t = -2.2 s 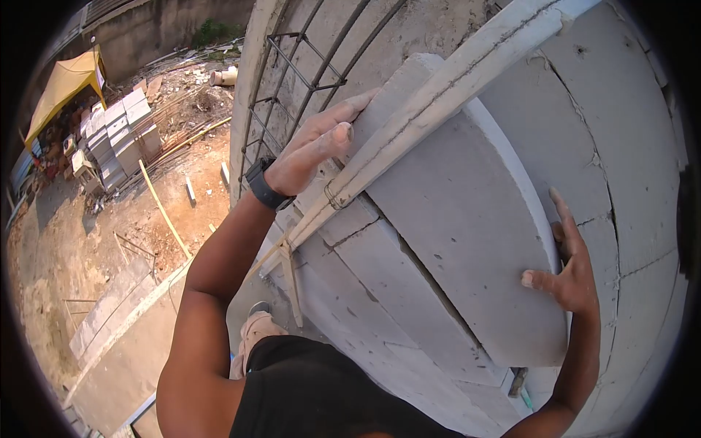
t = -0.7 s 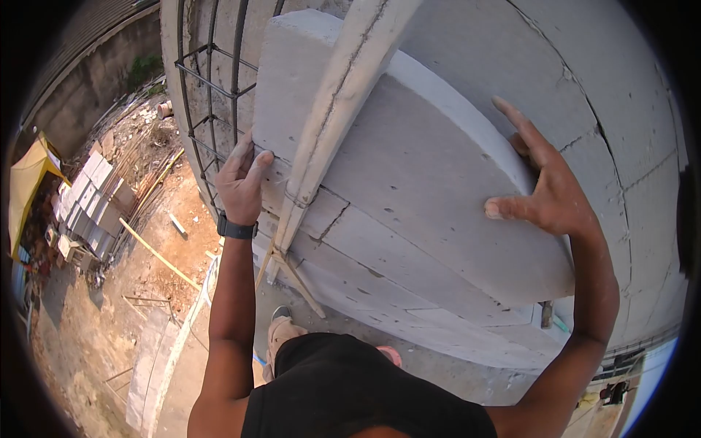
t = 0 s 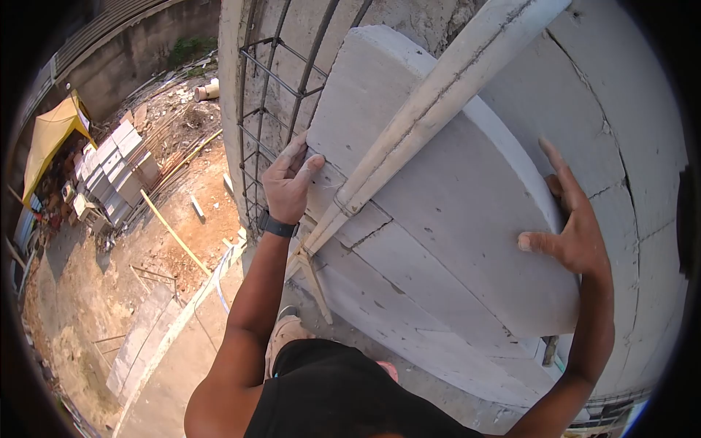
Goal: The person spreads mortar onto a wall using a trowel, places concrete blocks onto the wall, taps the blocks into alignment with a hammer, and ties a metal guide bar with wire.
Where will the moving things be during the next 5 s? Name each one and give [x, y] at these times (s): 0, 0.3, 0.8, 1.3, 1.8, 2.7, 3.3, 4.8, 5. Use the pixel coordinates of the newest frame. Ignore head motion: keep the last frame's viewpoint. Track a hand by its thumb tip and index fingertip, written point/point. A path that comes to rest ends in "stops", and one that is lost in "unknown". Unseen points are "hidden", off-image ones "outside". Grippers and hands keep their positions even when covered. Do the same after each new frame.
large light-grey concrete block: [449, 186] [446, 184] [450, 195] [444, 179] [466, 198] [480, 234] [441, 219] [459, 223] [459, 223]
left hand: [320, 158]/[306, 131] [320, 159]/[307, 133] [314, 156]/[302, 129] [303, 142]/[297, 114] [311, 143]/[299, 116] [331, 161]/[317, 130] [284, 273]/[274, 243] [248, 277]/[247, 262] [251, 273]/[251, 254]
right hand: [517, 247]/[545, 145] [517, 247]/[544, 148] [608, 319]/[624, 306] [510, 337]/[538, 319] [505, 329]/[518, 318] [512, 327]/[521, 323] [521, 335]/[531, 334] [507, 328]/[533, 330] [505, 327]/[533, 329]

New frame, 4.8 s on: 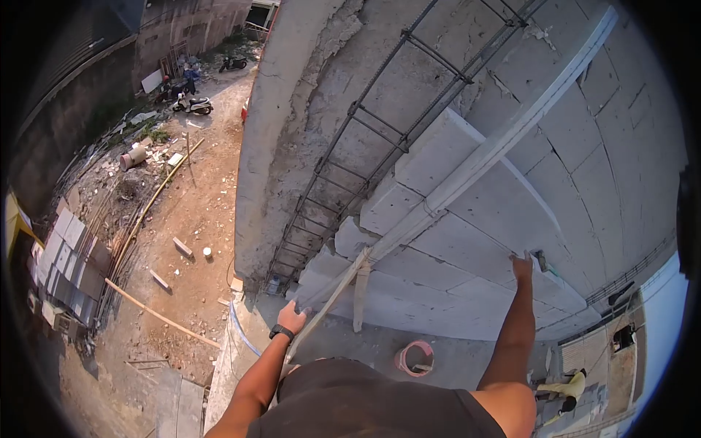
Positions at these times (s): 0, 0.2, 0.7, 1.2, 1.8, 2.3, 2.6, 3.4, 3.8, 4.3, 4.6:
steel rebar cage: [378, 131] [378, 131] [378, 131] [444, 34] [432, 24] [425, 23] [407, 46] [379, 127] [398, 152] stops
left hand: [312, 310]/[299, 299] [312, 305]/[300, 291] [312, 242]/[297, 225] [350, 143]/[340, 127] [329, 142]/[329, 136] [333, 134]/[332, 133] [333, 134]/[331, 131] [401, 193]/[383, 161] [392, 184]/[375, 156] [394, 180]/[379, 163] [393, 183]/[380, 166]
right hand: [509, 255]/[524, 250] [508, 254]/[525, 248] [541, 232]/[548, 230] [499, 38]/[527, 40] [478, 22]/[494, 19] [468, 20]/[486, 17] [465, 19]/[482, 16] [486, 38]/[510, 28] [573, 251]/[572, 246] [509, 260]/[515, 243] [509, 258]/[515, 244]

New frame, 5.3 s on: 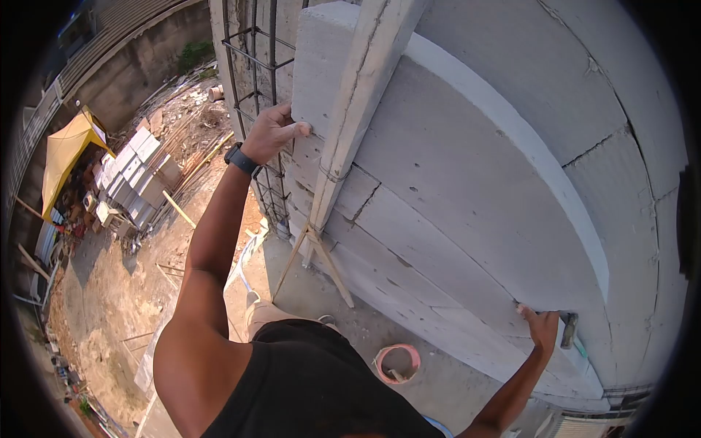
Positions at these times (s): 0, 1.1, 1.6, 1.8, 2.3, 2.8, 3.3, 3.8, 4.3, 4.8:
large light-grey concrete block: [455, 153] [454, 159] [461, 158] [464, 155] [465, 158] [462, 159] [479, 185] [491, 194] [476, 180] [451, 152]
left hand: [309, 129]/[313, 111] [278, 81]/[297, 78] [278, 82]/[292, 74] [277, 80]/[295, 79] [280, 77]/[307, 82] [272, 78]/[297, 78] [263, 75]/[285, 72] [260, 73]/[278, 65] [252, 79]/[259, 70] [273, 84]/[291, 81]
right hand: [519, 310]/[544, 292] [598, 307]/[599, 296] [601, 308]/[603, 297] [597, 289]/[596, 282] [602, 296]/[604, 281] [595, 293]/[597, 278] [595, 288]/[597, 266] [594, 291]/[595, 273] [506, 311]/[543, 282] [506, 306]/[537, 286]

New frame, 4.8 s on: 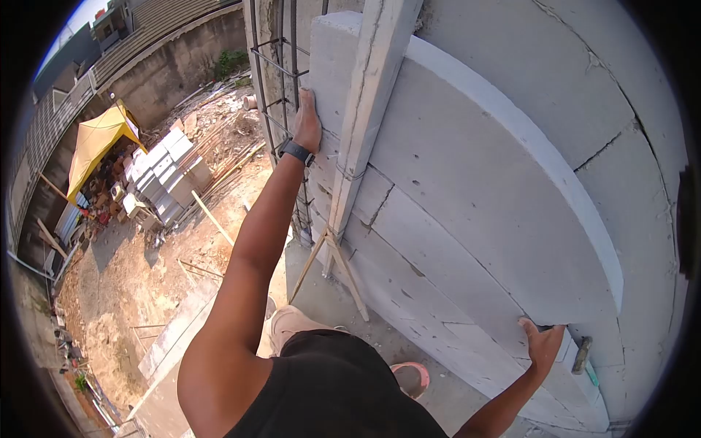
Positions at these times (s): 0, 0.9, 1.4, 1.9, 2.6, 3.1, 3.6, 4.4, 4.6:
large light-grey concrete block: [466, 159] [473, 162] [469, 161] [474, 181] [475, 177] [495, 198] [470, 177] [546, 243] [546, 243]
left hand: [300, 90]/[318, 89] [293, 88]/[312, 85] [293, 86]/[311, 88] [291, 85]/[304, 81] [294, 82]/[304, 78] [292, 80]/[302, 80] [298, 82]/[307, 82] [407, 125]/[395, 82] [553, 229]/[587, 195]
right hand: [518, 323]/[551, 303] [519, 321]/[548, 305] [520, 320]/[550, 305] [609, 323]/[608, 304] [601, 308]/[602, 288] [595, 320]/[594, 294] [596, 327]/[589, 305] [589, 378]/[596, 369] [583, 379]/[592, 364]

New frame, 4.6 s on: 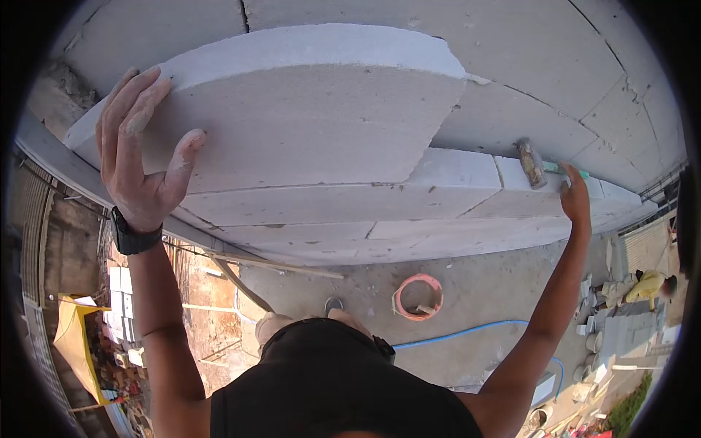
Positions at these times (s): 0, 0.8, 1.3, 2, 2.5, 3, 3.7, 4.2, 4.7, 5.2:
large light-grey concrete block: [285, 115] [264, 123] [252, 131] [229, 136] [206, 136] [206, 137] [191, 139] [188, 148] [209, 138] [239, 130]
hammer with green handle: [542, 165] [412, 234] [348, 222] [330, 244] hidden outside outside [217, 8] outside outside
left hand: [220, 118]/[194, 60] [282, 107]/[253, 33] [284, 107]/[256, 34] [294, 110]/[254, 41] [208, 123]/[186, 64] [210, 125]/[189, 66] [155, 135]/[146, 68] [155, 146]/[148, 77] [209, 121]/[203, 39] [273, 121]/[250, 32]
right hand: [564, 185]/[561, 164] [401, 244]/[411, 235] [349, 239]/[350, 228] [325, 265]/[335, 254] unknown

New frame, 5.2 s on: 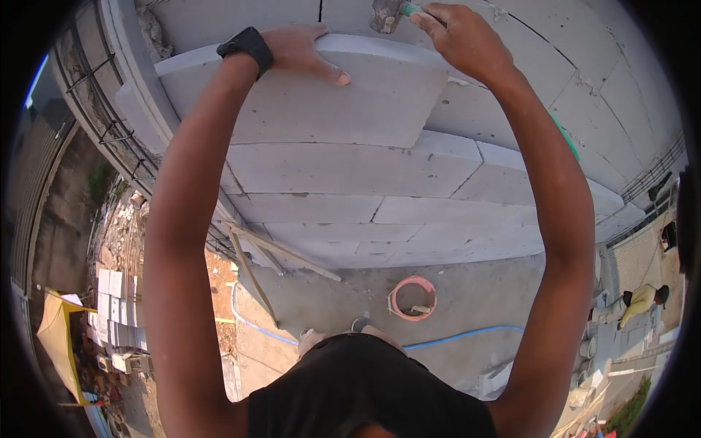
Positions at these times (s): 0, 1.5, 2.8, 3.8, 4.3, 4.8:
hammer with green handle: [405, 11] [492, 108] [458, 134] [453, 133] stops
left hand: [340, 85]/[318, 33] [341, 48]/[305, 34] [347, 51]/[297, 31] [341, 41]/[300, 28] [274, 98]/[239, 63] [201, 171]/[182, 167]
right hand: [422, 15]/[429, 22] [483, 112]/[485, 111] [450, 136]/[453, 129] [450, 141]/[453, 130] [463, 134]/[466, 119] [295, 175]/[292, 160]

